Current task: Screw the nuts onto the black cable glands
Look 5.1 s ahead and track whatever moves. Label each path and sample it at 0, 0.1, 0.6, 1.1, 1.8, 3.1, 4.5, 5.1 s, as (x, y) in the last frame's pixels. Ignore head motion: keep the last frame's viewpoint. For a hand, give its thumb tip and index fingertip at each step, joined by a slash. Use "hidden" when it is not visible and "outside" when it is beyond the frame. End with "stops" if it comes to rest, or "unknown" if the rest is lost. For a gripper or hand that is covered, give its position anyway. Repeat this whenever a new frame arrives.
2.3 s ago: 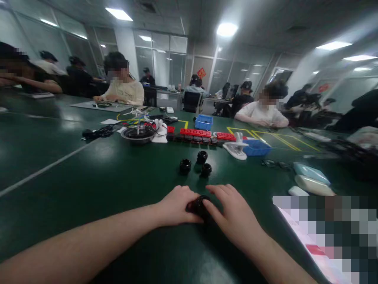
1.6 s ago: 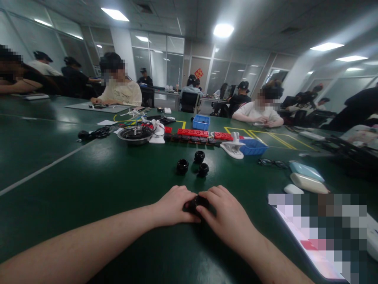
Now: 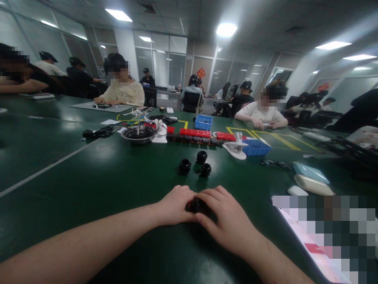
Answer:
black ring nut: (200, 204) (199, 206) (200, 200) (202, 202) (203, 202) (201, 204) (221, 204) (220, 208)
left hand: (204, 221)/(194, 208) (201, 220)/(195, 208) (201, 217)/(194, 210) (201, 218)/(194, 209) (204, 224)/(196, 208) (199, 216)/(191, 210) (203, 221)/(202, 207) (204, 220)/(202, 206)
right hand: (198, 214)/(194, 200) (196, 217)/(191, 203) (192, 227)/(188, 221) (198, 214)/(207, 229) (203, 200)/(202, 182) (196, 212)/(198, 197) (217, 204)/(222, 206) (222, 217)/(218, 204)

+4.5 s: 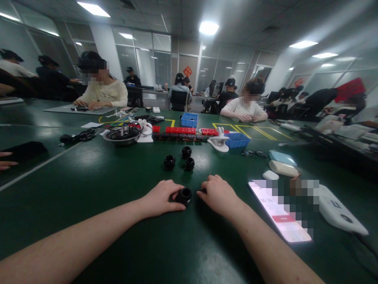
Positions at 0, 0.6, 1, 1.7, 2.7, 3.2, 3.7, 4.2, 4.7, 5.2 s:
black cable gland: (183, 196) (184, 196) (184, 196) (184, 196) (184, 195) (184, 194) (191, 186) (195, 179) (208, 165) (222, 158)
black ring nut: (202, 192) (200, 195) (200, 196) (199, 199) hidden hidden hidden (201, 199) stops
left hand: (185, 208)/(185, 197) (186, 208)/(185, 196) (186, 207)/(185, 197) (186, 207)/(183, 198) (187, 207)/(177, 200) (186, 207)/(177, 200) (185, 204)/(186, 178) stops
right hand: (198, 192)/(203, 194) (203, 203)/(200, 193) (202, 204)/(200, 193) (200, 209)/(198, 197) (184, 204)/(184, 191) (184, 202)/(183, 190) (190, 192)/(189, 181) (195, 182)/(194, 172) (209, 167)/(210, 160) (219, 159)/(222, 156)

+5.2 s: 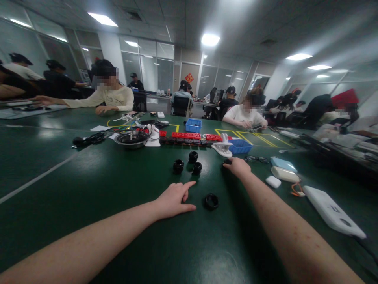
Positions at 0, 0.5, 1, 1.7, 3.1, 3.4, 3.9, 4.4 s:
black cable gland: (228, 163) (231, 165) (233, 165) (229, 169) (238, 167) stops
black ring nut: (211, 202) (211, 202) (211, 202) (211, 202) (211, 202) (211, 202) (208, 196) (206, 190)
left hand: (196, 208)/(196, 182) (197, 208)/(197, 182) (196, 207)/(197, 183) (197, 207)/(197, 184) (197, 207)/(198, 195) stops
right hand: (224, 164)/(227, 162) (229, 164)/(234, 161) (231, 164)/(237, 158) (225, 167)/(231, 165) (235, 166)/(240, 165) (238, 164)/(248, 161) (201, 187)/(213, 182) (201, 190)/(203, 189)

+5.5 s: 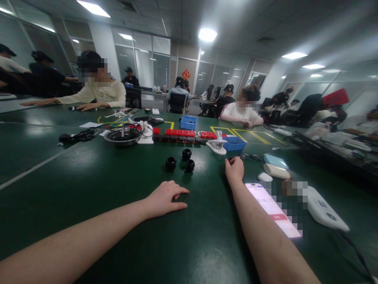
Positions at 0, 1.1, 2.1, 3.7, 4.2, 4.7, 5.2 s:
black ring nut: (231, 161) (229, 158) (224, 154) stops
black cable gland with nut: (187, 155) (187, 155) (187, 155) (186, 155) (192, 158) (198, 161) (205, 164)
right hand: (227, 160)/(230, 162) (226, 157)/(229, 157) (221, 154)/(228, 148) (180, 150)/(182, 149) unknown

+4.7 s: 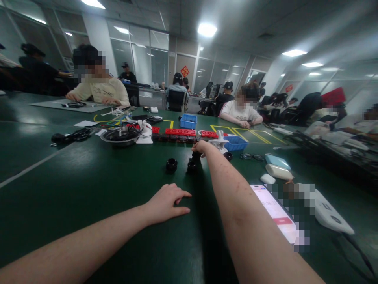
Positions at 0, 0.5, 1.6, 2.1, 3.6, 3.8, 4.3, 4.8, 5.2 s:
black cable gland with nut: (200, 162) (207, 166) (179, 208) (166, 208) (167, 206) (166, 206) (166, 207) (169, 204) (170, 204)
left hand: (190, 210)/(192, 197) (191, 211)/(192, 198) (189, 220)/(186, 197) (175, 217)/(174, 202) (174, 216)/(177, 202) (173, 217)/(177, 203) (174, 216)/(175, 205) (173, 211)/(173, 206) (172, 213)/(172, 205)

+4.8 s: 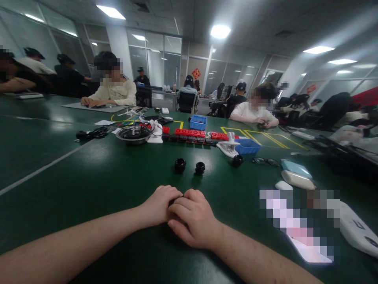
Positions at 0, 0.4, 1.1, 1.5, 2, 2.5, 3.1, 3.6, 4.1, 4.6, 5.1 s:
left hand: (179, 210)/(179, 205) (178, 213)/(178, 205) (184, 222)/(182, 202) (184, 220)/(180, 205) (183, 219)/(180, 205) (181, 215)/(179, 204) (177, 213)/(177, 206) (184, 218)/(177, 205) (183, 221)/(180, 202) (184, 221)/(181, 203) (182, 217)/(180, 205)
right hand: (170, 218)/(169, 210) (176, 215)/(184, 223) (183, 193)/(180, 185) (181, 201)/(180, 199) (180, 200)/(179, 199) (175, 212)/(172, 202) (174, 225)/(180, 226) (183, 206)/(190, 215) (184, 194)/(183, 194) (185, 197)/(182, 189) (181, 201)/(177, 197)

